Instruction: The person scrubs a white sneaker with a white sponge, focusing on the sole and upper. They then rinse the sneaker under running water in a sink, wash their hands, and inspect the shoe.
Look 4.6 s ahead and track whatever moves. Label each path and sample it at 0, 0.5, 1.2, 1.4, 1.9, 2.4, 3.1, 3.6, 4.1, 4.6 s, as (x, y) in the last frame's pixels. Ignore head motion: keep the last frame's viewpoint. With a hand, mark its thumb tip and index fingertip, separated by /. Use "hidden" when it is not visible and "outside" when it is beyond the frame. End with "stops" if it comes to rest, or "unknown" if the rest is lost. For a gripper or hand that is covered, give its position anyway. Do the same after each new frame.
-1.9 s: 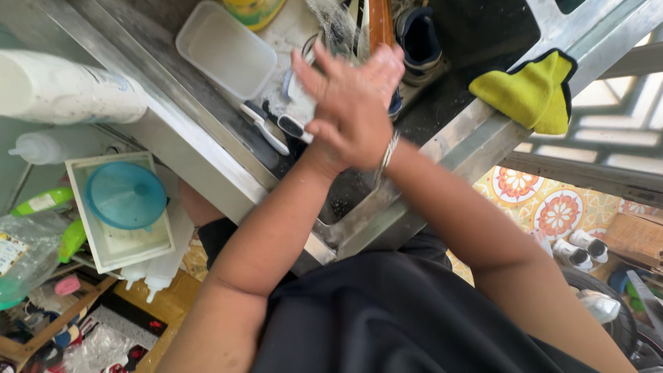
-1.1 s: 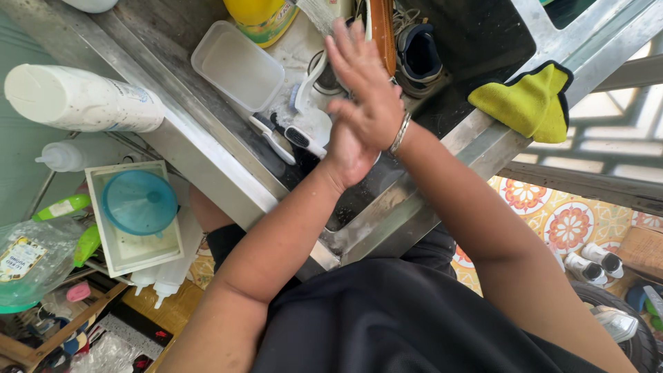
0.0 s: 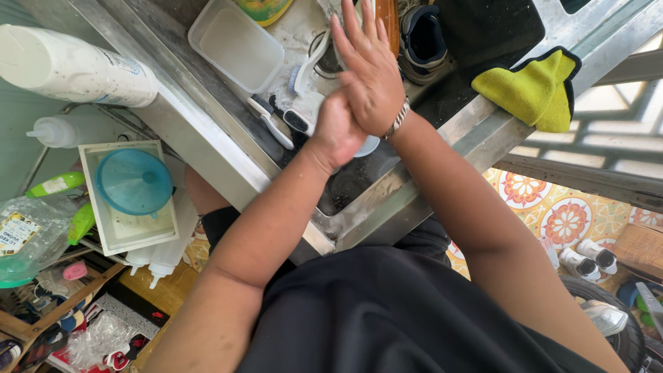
bundle of off-white shoelaces: hidden hidden hidden hidden (385, 34) (341, 13) outside hidden hidden hidden
left hand: (350, 68)/(382, 54) (314, 52)/(362, 27) (295, 55)/(342, 37) (285, 58)/(327, 42) (318, 33)/(353, 21) (309, 16)/(331, 8) outside (329, 19)/(365, 10) (355, 75)/(381, 59) (334, 62)/(381, 28)
right hand: (331, 80)/(334, 21) (340, 99)/(328, 57) (332, 116)/(325, 78) (387, 55)/(369, 52) (403, 6)/(386, 25) outside outside (346, 24)/(330, 19) (354, 79)/(342, 30) (329, 116)/(321, 65)

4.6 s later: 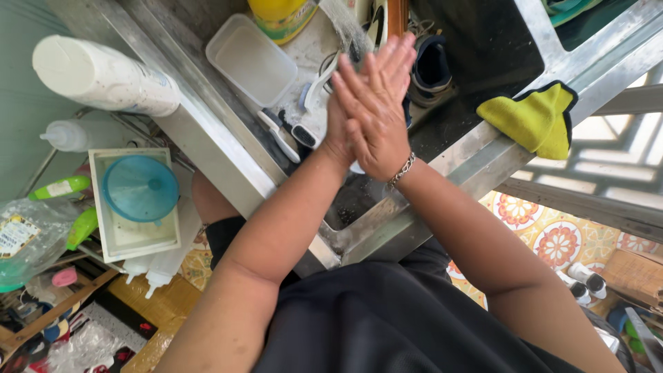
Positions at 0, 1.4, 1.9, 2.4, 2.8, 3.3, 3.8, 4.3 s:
bundle of off-white shoelaces: hidden hidden hidden (350, 38) (336, 41) (339, 37) (347, 43) (339, 16)
left hand: (352, 64)/(397, 36) (332, 62)/(367, 40) (359, 76)/(388, 56) (277, 41)/(288, 26) (281, 54)/(302, 43) (324, 21)/(337, 19) (328, 1)/(342, 10) (325, 5)/(340, 0)
right hand: (346, 113)/(341, 65) (337, 103)/(328, 62) (335, 98)/(321, 50) (362, 23)/(351, 30) (345, 21)/(337, 16) (346, 9)/(335, 8) (354, 24)/outside (337, 8)/outside

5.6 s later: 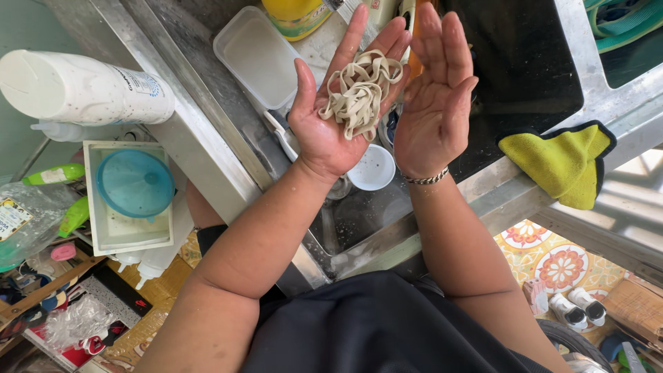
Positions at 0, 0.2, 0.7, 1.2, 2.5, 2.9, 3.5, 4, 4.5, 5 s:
bundle of off-white shoelaces: (360, 91) (368, 94) (361, 102) (356, 109) (293, 76) (314, 65) hidden hidden (333, 51) (353, 39)
orange and white scrub brush with black bristles: hidden hidden hidden hidden (338, 75) (369, 47) (375, 60) (362, 67) (355, 77) (381, 62)
left hand: (287, 58)/(362, 15) (334, 66)/(381, 32) (363, 82)/(366, 35) (341, 62)/(358, 54) (268, 52)/(284, 58) (311, 42)/(314, 32) (330, 54)/(358, 48) (315, 48)/(348, 49) (308, 50)/(350, 47) (320, 14)/(345, 18)
right hand: (472, 83)/(447, 26) (389, 86)/(403, 39) (345, 106)/(331, 41) (361, 54)/(375, 6) (331, 89)/(334, 85) (375, 31)/(363, 31) (362, 64)/(370, 27) (354, 83)/(361, 56) (348, 87)/(355, 58) (372, 58)/(384, 32)

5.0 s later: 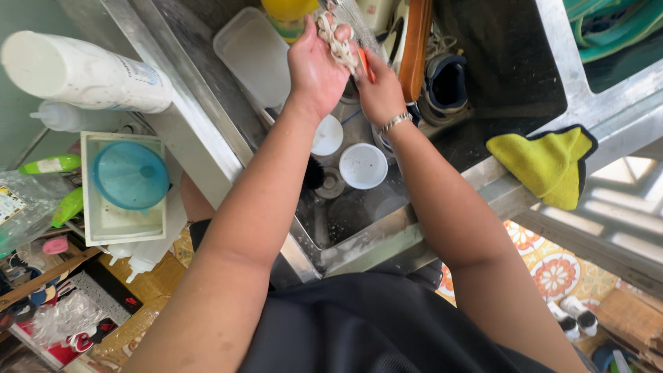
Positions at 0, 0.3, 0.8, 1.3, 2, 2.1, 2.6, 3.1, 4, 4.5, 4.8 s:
bundle of off-white shoelaces: (338, 41) (343, 46) (350, 37) (358, 27) (349, 25) (353, 27) hidden hidden hidden hidden hidden
orange and white scrub brush with black bristles: (366, 64) (372, 71) (353, 95) hidden hidden hidden (338, 44) stops
left hand: (306, 18)/(330, 22) (340, 25)/(341, 24) outside/(365, 16) (332, 17)/(336, 15) (325, 25)/(349, 23) (326, 25)/(350, 22) (361, 16)/(375, 12) (379, 26)/(384, 33) (342, 19)/(357, 12) (368, 24)/(374, 41) (387, 25)/(389, 37)
right hand: (357, 61)/(368, 36) (369, 51)/(371, 37) (369, 35)/(368, 29) (350, 25)/outside (344, 21)/(340, 11) (350, 18)/(344, 14) (372, 11)/outside (405, 11)/outside (362, 15)/(349, 31) (404, 1)/outside (420, 0)/outside

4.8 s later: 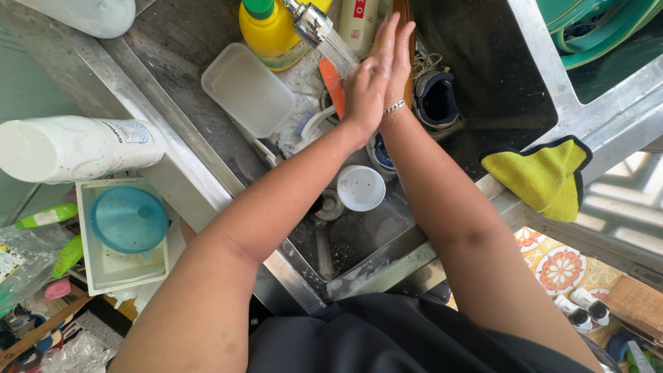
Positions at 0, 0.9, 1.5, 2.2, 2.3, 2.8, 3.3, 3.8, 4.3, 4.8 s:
left hand: (379, 56)/(383, 65) (372, 59)/(382, 63) (358, 75)/(365, 74) (349, 73)/(370, 73) (352, 91)/(374, 92) (340, 90)/(353, 92) (360, 68)/(368, 67) (342, 56)/(359, 63) (340, 59)/(354, 72) (350, 50)/(351, 30)
right hand: (412, 28)/(383, 8) (432, 36)/(399, 7) (403, 36)/(389, 4) (392, 40)/(380, 3) (394, 24)/outside (341, 38)/(334, 62) (377, 57)/(354, 57) (358, 77)/(344, 68) (364, 65)/(353, 49) (365, 81)/(347, 84)

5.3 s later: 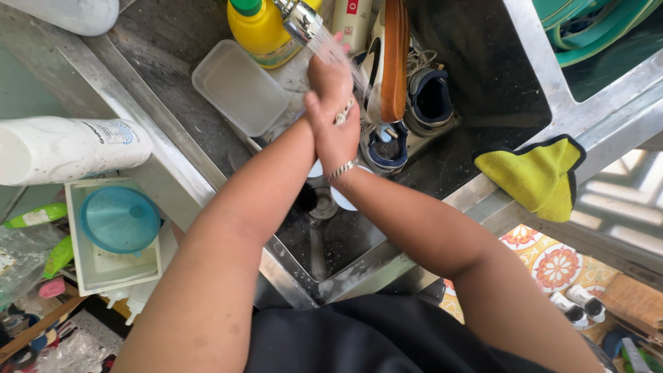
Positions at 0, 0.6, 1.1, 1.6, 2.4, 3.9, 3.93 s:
bundle of off-white shoelaces: (344, 112) hidden hidden (353, 77) hidden hidden hidden
white sneaker with brown gum sole: (386, 60) (386, 60) (386, 60) (386, 60) (386, 60) (371, 54) (371, 55)
left hand: (343, 51)/(341, 36) (355, 64)/(350, 56) (345, 57)/(345, 49) (335, 57)/(348, 60) (312, 61)/(335, 53) (373, 48)/(373, 65) (376, 54)/(374, 65)
right hand: (311, 98)/(337, 87) (308, 81)/(324, 83) (368, 46)/(348, 65) (355, 45)/(344, 43) (344, 47)/(329, 48) (381, 56)/(370, 66) (383, 55)/(371, 66)

